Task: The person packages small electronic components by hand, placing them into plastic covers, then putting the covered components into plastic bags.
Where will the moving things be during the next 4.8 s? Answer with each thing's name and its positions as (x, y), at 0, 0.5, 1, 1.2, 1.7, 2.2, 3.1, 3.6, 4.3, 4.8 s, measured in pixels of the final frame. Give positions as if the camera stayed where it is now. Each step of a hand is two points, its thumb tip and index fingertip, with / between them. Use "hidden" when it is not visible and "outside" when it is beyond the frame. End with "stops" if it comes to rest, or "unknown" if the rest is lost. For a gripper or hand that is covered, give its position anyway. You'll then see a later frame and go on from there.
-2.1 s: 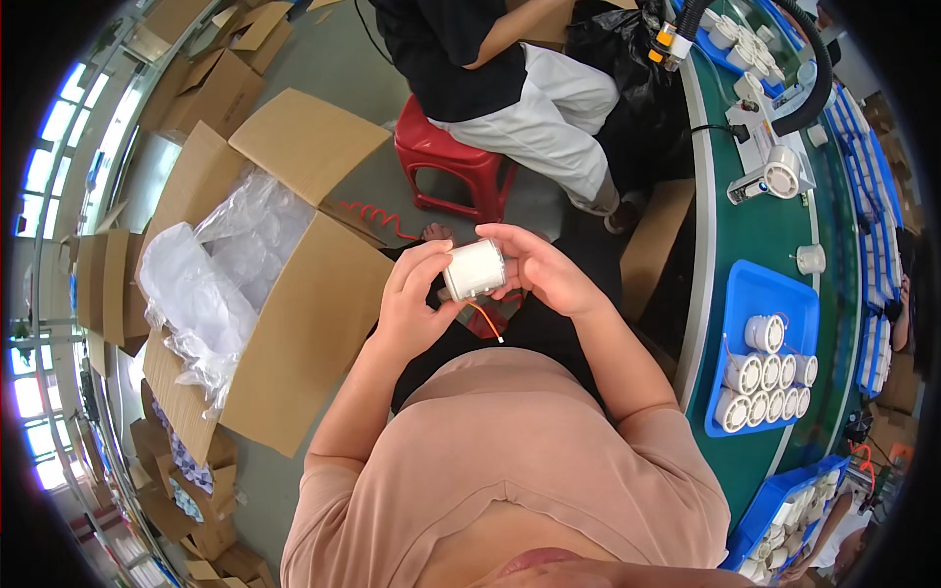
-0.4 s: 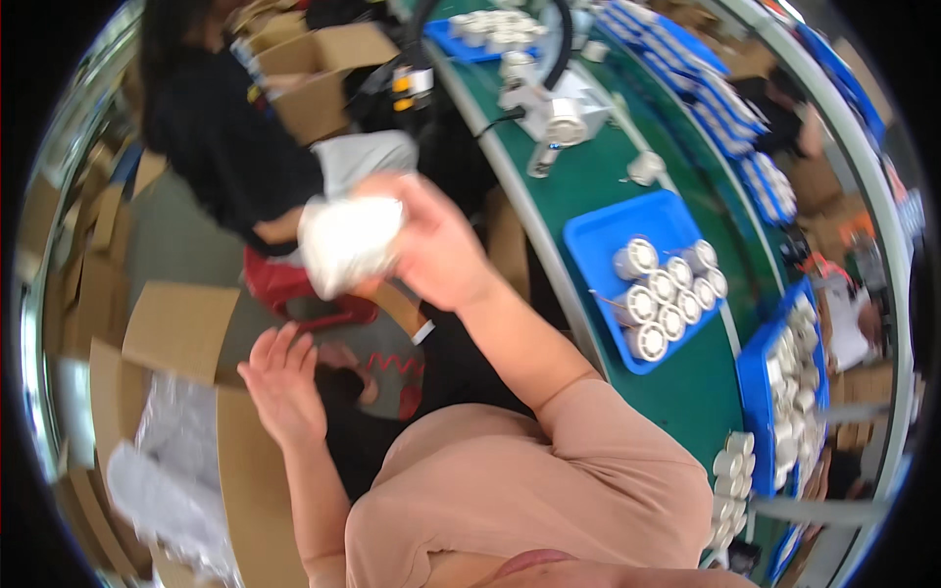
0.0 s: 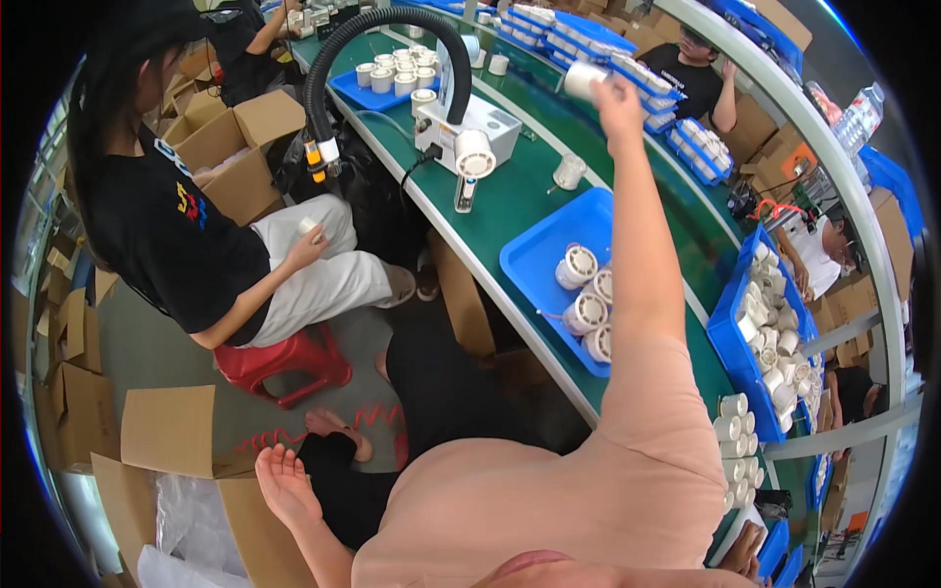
white cylindrical component in clear cover: (584, 81) (573, 171) (678, 209) (675, 206) (662, 197) stops
white cylindrical component in clear cover: (569, 172) (543, 163) (665, 189) (659, 198) hidden hidden (627, 226) stops
white cylindrical component with wire: (642, 243) (642, 243) (642, 243) (642, 243) (642, 243) (594, 155) (347, 213) (387, 312) (378, 344) (372, 359)
left hand: (258, 461)/(266, 448) (284, 434)/(288, 427) (285, 437)/(287, 432) (292, 437)/(294, 431) (289, 436)/(292, 429) (278, 468)/(280, 461) (207, 529)/(206, 526) (205, 501)/(204, 503) (155, 533)/(153, 533) (234, 491)/(214, 477)
right hand: (592, 82)/(611, 81) (544, 160)/(552, 154) (665, 183)/(677, 192) (656, 197)/(674, 194) (629, 188)/(632, 175) (599, 170)/(600, 145) (358, 189)/(360, 181) (400, 291)/(387, 286) (388, 326)/(372, 321) (381, 330)/(357, 335)

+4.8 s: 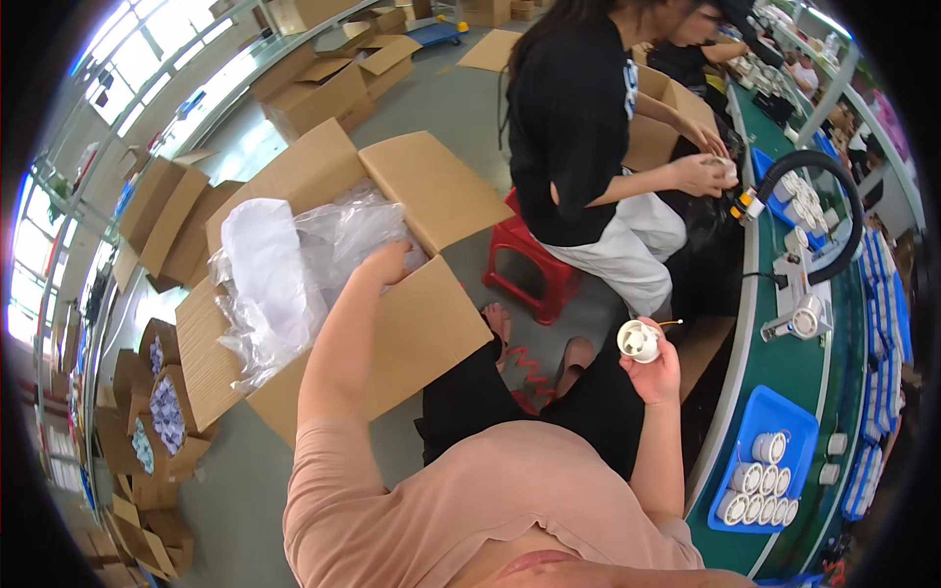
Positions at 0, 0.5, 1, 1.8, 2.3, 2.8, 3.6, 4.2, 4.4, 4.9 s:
white cylindrical component with wire: (638, 341) (578, 372) (578, 377) (530, 356) (520, 340) (532, 317) (535, 307) (541, 323) (539, 321) (553, 328)
clear plastic cover: hidden (441, 262) (572, 331) (696, 261) (705, 248) (688, 239) (607, 290) (586, 326) (582, 326) (572, 329)
left hand: (409, 271)/(407, 246) (442, 280)/(439, 238) (554, 343)/(568, 298) (520, 323)/(551, 337) (511, 310)/(541, 331) (522, 308)/(537, 297) (526, 306)/(532, 280) (532, 327)/(534, 298) (531, 328)/(532, 298) (543, 344)/(541, 305)
right hand: (661, 335)/(643, 318) (588, 337)/(564, 338) (600, 341)/(558, 322) (713, 260)/(703, 255) (710, 247)/(701, 236) (724, 250)/(711, 242) (623, 303)/(625, 266) (594, 348)/(594, 309) (591, 351)/(592, 317) (579, 359)/(584, 324)

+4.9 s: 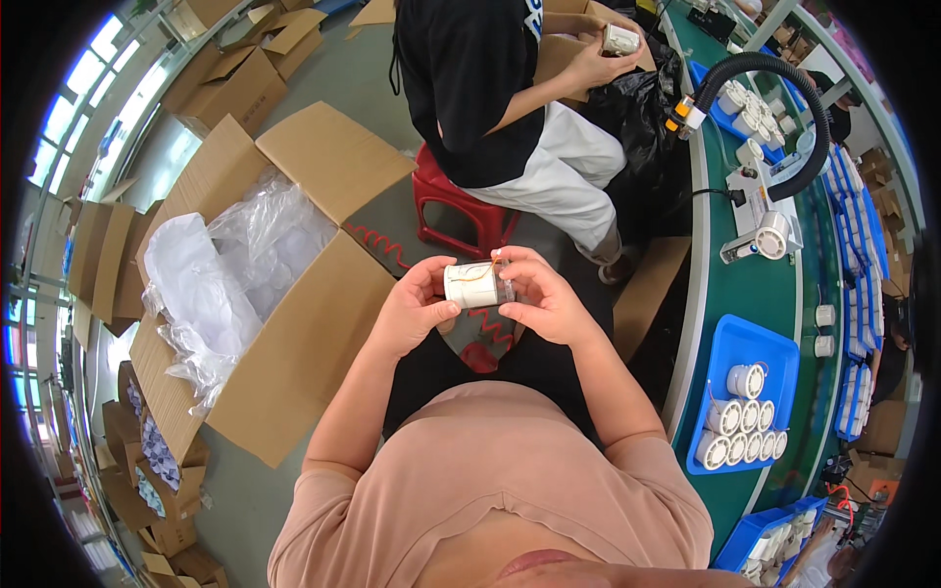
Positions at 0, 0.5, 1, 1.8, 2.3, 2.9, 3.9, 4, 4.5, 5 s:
white cylindrical component with wire: (470, 284) (479, 291) (484, 298) (410, 324) (844, 346) (841, 309) (826, 237) (824, 244) (834, 290) (834, 290)
clear plastic cover: (490, 282) (483, 291) (485, 298) (414, 325) (845, 347) (841, 311) (826, 237) (824, 244) (834, 290) (834, 290)
left hand: (461, 304)/(455, 261) (467, 318)/(459, 264) (462, 316)/(464, 266) (360, 250)/(443, 243) (388, 254)/(413, 259) (388, 276)/(396, 278) (500, 278)/(496, 275) (505, 285)/(501, 280) (289, 231)/(289, 224) (272, 236)/(261, 221)
right hand: (506, 313)/(502, 275) (499, 322)/(497, 267) (500, 332)/(494, 279) (469, 362)/(457, 308) (803, 333)/(823, 320) (810, 298)/(823, 299) (815, 261)/(819, 245) (818, 267)/(823, 250) (854, 315)/(866, 301) (792, 365)/(800, 341)

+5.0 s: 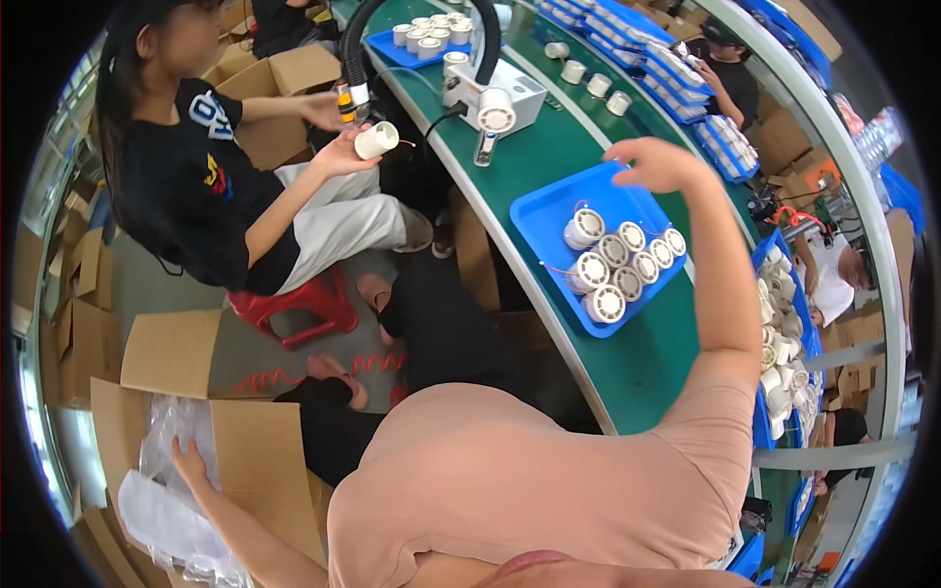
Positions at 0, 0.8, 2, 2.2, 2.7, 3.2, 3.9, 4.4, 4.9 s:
white cylindrical component with wire: (629, 237) (578, 183) (374, 154) (362, 158) (386, 246) (394, 270) (400, 284) stops
left hand: (189, 442)/(174, 437) (188, 462)/(177, 463) (204, 458)/(195, 460) (207, 466)/(203, 466) (221, 460)/(206, 449) (210, 449)/(202, 446) (208, 447)/(202, 445) (177, 437)/(180, 440) (187, 436)/(180, 425)
right hand: (618, 180)/(610, 157) (586, 188)/(579, 163) (382, 148)/(390, 138) (377, 142)/(383, 131) (395, 230)/(395, 226) (403, 254)/(401, 251) (406, 269)/(406, 266) stops

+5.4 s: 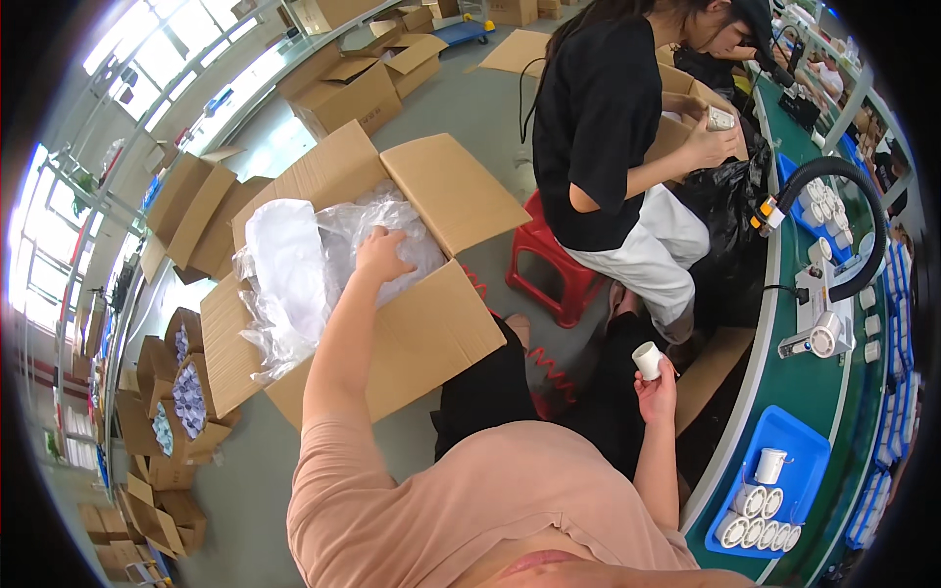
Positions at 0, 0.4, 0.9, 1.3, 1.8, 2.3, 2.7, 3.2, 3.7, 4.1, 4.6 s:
white cylindrical component with wire: (647, 360) (634, 348) (635, 355) (629, 349) (610, 372) (568, 392) (551, 389) (565, 363) (556, 377) stops
clear plastic cover: hidden hidden hidden (362, 215) (418, 231) (572, 346) (572, 345) (661, 321) (730, 316) (717, 272) (714, 240)
left hand: (405, 265)/(404, 236) (376, 228)/(371, 219) (368, 223)/(367, 220) (381, 222)/(360, 210) (429, 241)/(410, 212) (566, 360)/(569, 321) (548, 338)/(586, 359) (556, 343)/(578, 345) (554, 365)/(561, 356) (550, 360)/(561, 357) (548, 359)/(560, 350)
right hand: (665, 359)/(657, 351) (653, 344)/(640, 332) (650, 347)/(639, 338) (646, 339)/(634, 332) (616, 349)/(613, 324) (564, 367)/(565, 336) (568, 374)/(580, 332) (650, 350)/(678, 306) (738, 335)/(741, 313) (745, 273)/(735, 268) (745, 254)/(735, 245)

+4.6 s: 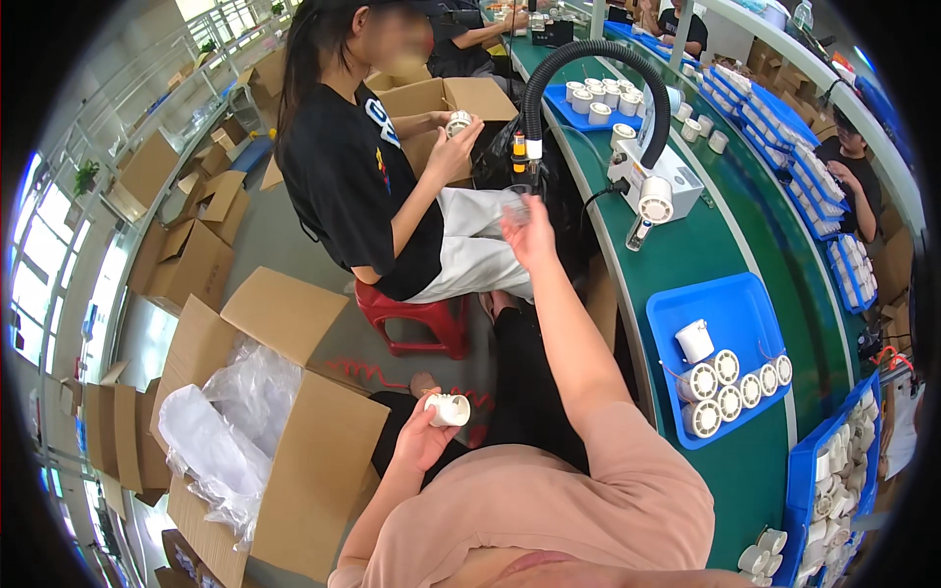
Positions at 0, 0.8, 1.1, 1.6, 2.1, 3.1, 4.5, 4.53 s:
white cylindrical component with wire: (448, 410) (410, 380) (410, 380) (418, 387) (415, 403) (414, 384) (428, 394) (430, 394)
clear plastic cover: (515, 206) (511, 201) (504, 225) (440, 328) (429, 377) (440, 371) (441, 388) (442, 388)
left hand: (429, 402)/(437, 388) (392, 387)/(390, 366) (398, 388)/(393, 365) (424, 396)/(410, 368) (423, 418)/(416, 396) (412, 403)/(398, 371) (430, 414)/(415, 382) (430, 414)/(416, 383)
right hand: (548, 197)/(538, 196) (536, 187)/(521, 191) (524, 215)/(508, 211) (461, 319)/(440, 295) (455, 381)/(423, 371) (455, 390)/(437, 351) (460, 405)/(442, 380) (459, 406)/(445, 383)

